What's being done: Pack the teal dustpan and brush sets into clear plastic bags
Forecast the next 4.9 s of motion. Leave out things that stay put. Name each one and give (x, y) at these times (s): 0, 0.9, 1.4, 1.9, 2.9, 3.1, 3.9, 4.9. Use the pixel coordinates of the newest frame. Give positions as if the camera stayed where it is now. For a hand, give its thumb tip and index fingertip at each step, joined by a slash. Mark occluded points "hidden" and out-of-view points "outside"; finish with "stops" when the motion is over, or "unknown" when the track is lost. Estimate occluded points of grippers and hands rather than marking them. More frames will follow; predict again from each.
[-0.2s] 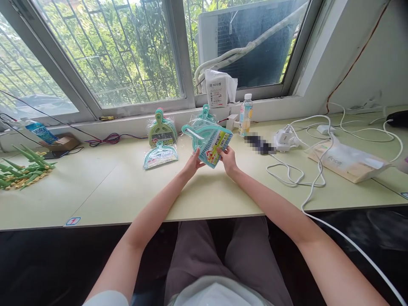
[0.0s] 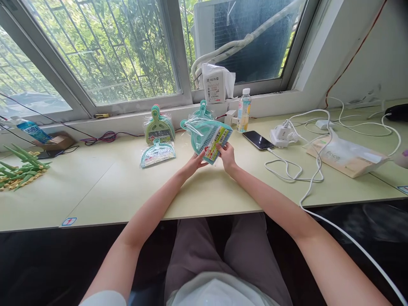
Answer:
teal dustpan and brush set: (208, 138) (208, 139) (208, 140) (207, 136) (190, 151) (193, 146) (199, 140) (204, 142)
left hand: (207, 151)/(211, 148) (206, 153)/(205, 146) (207, 154)/(206, 146) (209, 156)/(213, 151) (191, 146)/(200, 145) (192, 143)/(201, 142) (190, 151)/(191, 144) (199, 155)/(198, 151)
right hand: (215, 142)/(217, 143) (219, 138)/(219, 141) (223, 137)/(221, 140) (215, 143)/(217, 142) (201, 157)/(200, 152) (203, 153)/(203, 148) (218, 144)/(217, 146) (218, 148)/(218, 140)

